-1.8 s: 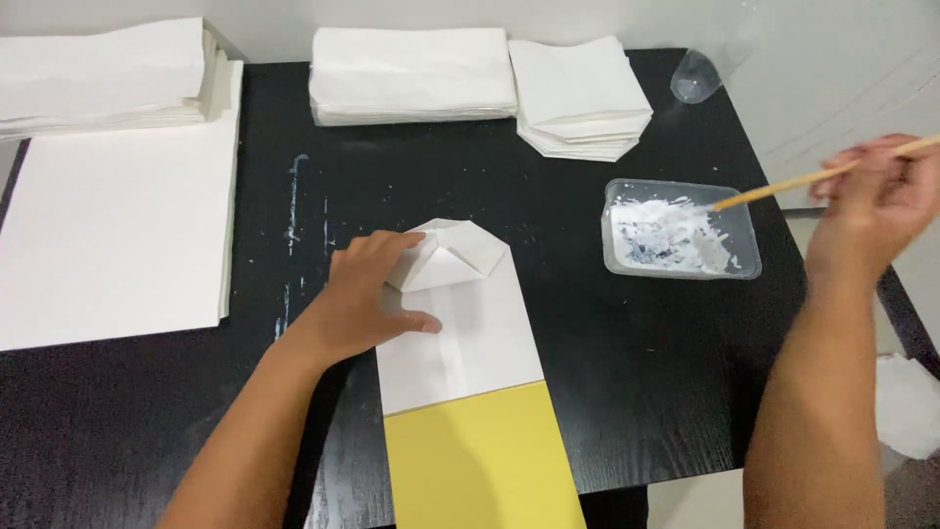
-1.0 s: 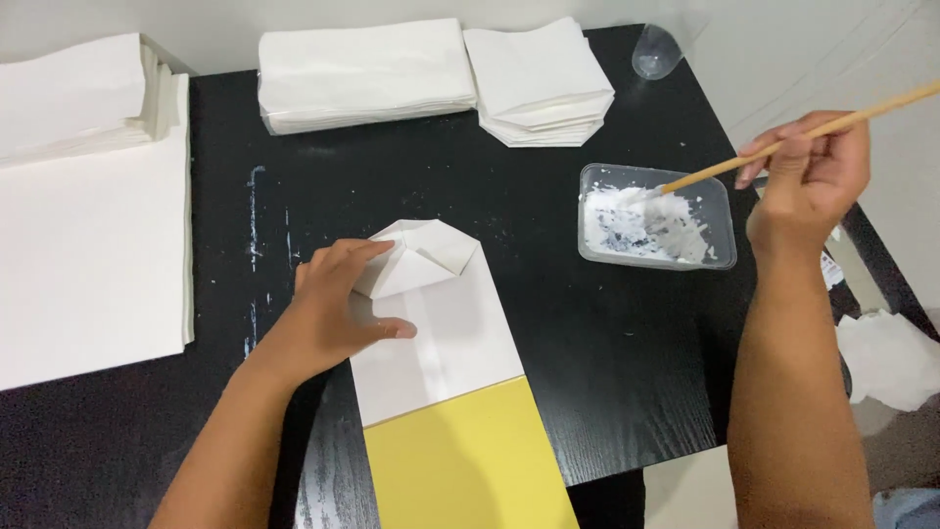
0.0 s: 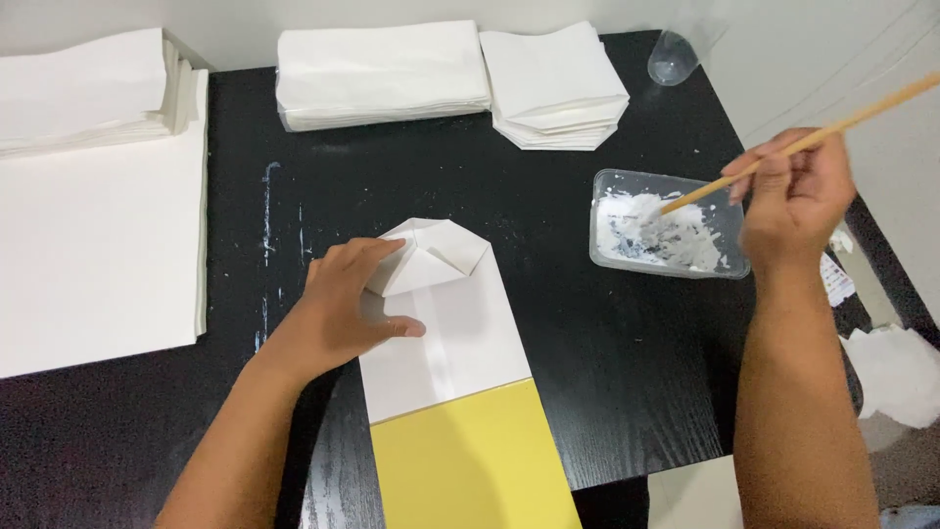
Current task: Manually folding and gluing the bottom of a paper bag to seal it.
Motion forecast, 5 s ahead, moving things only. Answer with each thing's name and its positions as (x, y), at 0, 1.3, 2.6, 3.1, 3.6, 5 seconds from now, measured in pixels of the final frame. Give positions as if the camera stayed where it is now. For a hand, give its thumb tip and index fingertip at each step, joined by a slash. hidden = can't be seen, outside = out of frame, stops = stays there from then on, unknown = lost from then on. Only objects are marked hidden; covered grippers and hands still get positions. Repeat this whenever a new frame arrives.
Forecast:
wooden glue brush: (793, 148) (698, 151) (517, 215) (513, 217) (519, 215) (540, 216)
left hand: (417, 330)/(406, 249) (471, 348)/(454, 295) (459, 347)/(461, 305) (457, 347)/(460, 308) (462, 351)/(463, 309) (359, 264)/(409, 260)
right hand: (773, 142)/(770, 155) (744, 162)/(747, 179) (496, 213)/(509, 215) (503, 213)/(517, 210) (491, 224)/(503, 220) (523, 217)/(527, 219)

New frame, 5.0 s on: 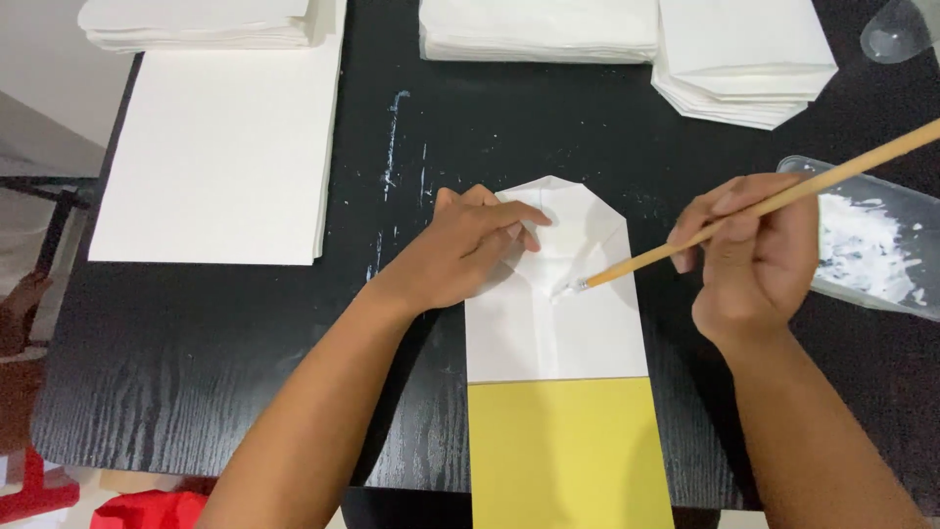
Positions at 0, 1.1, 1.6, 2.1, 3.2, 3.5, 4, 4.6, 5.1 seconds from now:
wooden glue brush: (756, 210) (741, 225) (723, 246) (748, 257) (770, 205) (779, 214) (801, 210) (781, 232) (753, 247)
left hand: (500, 224)/(549, 228) (505, 221)/(536, 283) (507, 214)/(540, 267) (506, 215)/(542, 272) (514, 221)/(540, 282) (514, 223)/(539, 283) (511, 222)/(542, 283) (509, 222)/(537, 283) (506, 215)/(537, 269)
right hand: (737, 208)/(729, 210) (736, 212)/(728, 211) (697, 235)/(691, 233) (749, 228)/(737, 228) (739, 192)/(726, 186) (751, 193)/(733, 187) (763, 185)/(748, 179) (780, 178)/(765, 177) (718, 220)/(709, 215)

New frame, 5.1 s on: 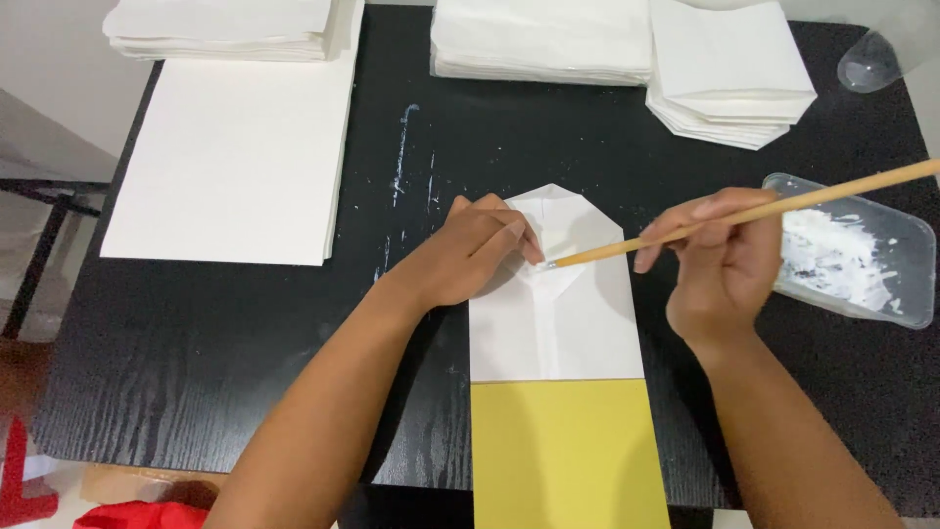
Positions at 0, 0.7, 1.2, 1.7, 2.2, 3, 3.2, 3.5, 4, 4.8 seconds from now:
wooden glue brush: (749, 215) (757, 203) (774, 187) outside outside (929, 247) stops
left hand: (514, 219)/(541, 272) (513, 219)/(541, 275) (512, 221)/(540, 275) (532, 314)/(553, 248) (538, 297)/(576, 246) (527, 274)/(547, 238) (526, 271)/(549, 235) (520, 267)/(544, 226) (512, 260)/(537, 220) (509, 264)/(535, 241)
right hand: (713, 223)/(704, 220) (749, 199)/(733, 202) (756, 179)/(747, 182) outside outside outside (633, 263)/(644, 202) (586, 277)/(592, 202) (581, 265)/(589, 207) (570, 272)/(553, 252)

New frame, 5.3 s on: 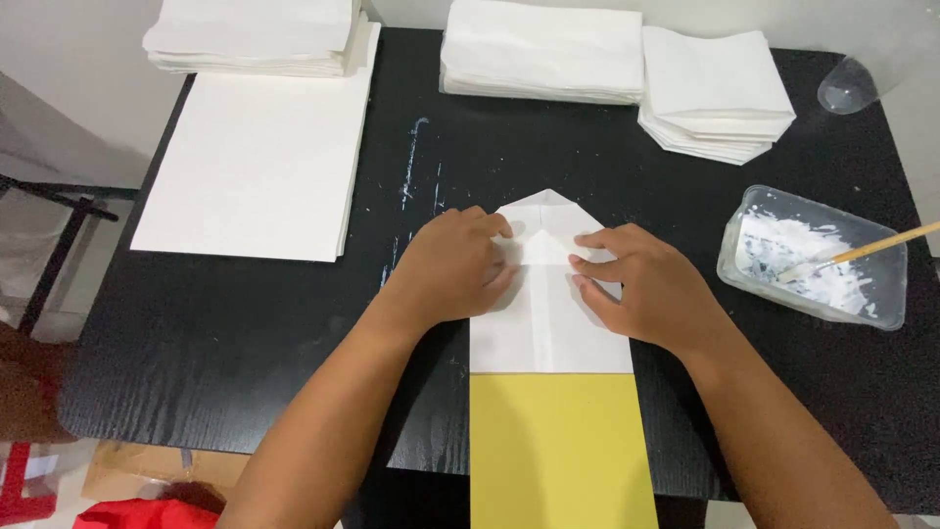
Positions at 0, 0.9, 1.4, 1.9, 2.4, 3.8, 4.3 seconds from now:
left hand: (515, 273)/(508, 257) (548, 291)/(544, 253) (535, 280)/(529, 251) (540, 295)/(536, 263) (553, 301)/(551, 239) (544, 298)/(541, 253) (536, 296)/(531, 256)
right hand: (578, 282)/(574, 267) (571, 265)/(565, 248) (566, 273)/(561, 249) (568, 274)/(562, 256) (571, 272)/(567, 261) stops

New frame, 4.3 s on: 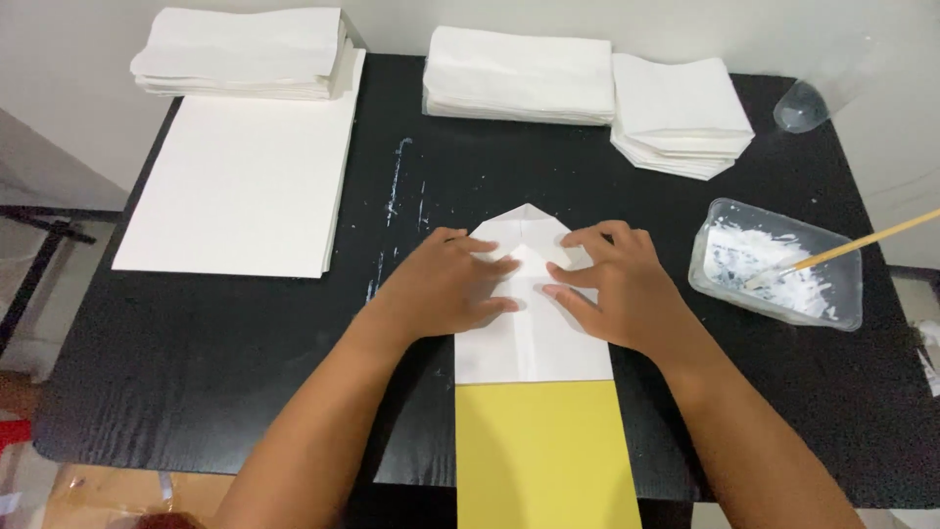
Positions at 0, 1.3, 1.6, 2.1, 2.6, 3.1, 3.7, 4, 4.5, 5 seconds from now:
wooden glue brush: (859, 242) (859, 242) (927, 225) outside outside outside outside outside outside outside
left hand: (518, 303)/(512, 265) (510, 276)/(502, 262) (508, 277)/(515, 256) (508, 277)/(517, 261) (516, 283)/(517, 265) stops

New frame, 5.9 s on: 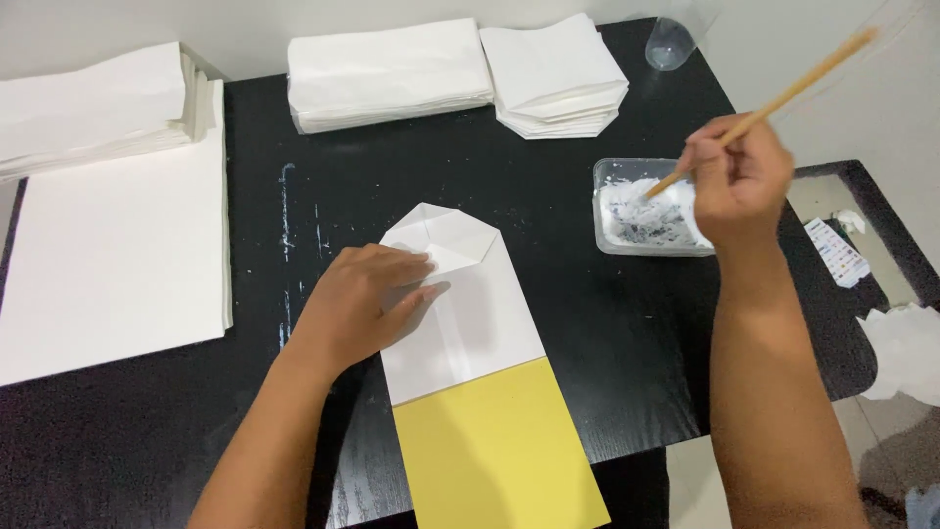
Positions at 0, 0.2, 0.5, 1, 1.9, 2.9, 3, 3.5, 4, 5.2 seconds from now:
wooden glue brush: (749, 122) (757, 121) (768, 143) (763, 140) (516, 164) (500, 169) (503, 165) (499, 169) (504, 163) (512, 155)
left hand: (433, 294)/(432, 267) (430, 294)/(432, 267) (435, 295)/(433, 260) (464, 283)/(438, 219) (485, 305)/(449, 227) stops
right hand: (706, 136)/(699, 142) (721, 131)/(710, 137) (833, 101)/(817, 104) (808, 122)/(797, 131) (491, 159)/(497, 157) (474, 168)/(484, 164) (478, 164)/(492, 158) (471, 168)/(484, 162) (473, 164)/(484, 161) (489, 148)/(499, 146)

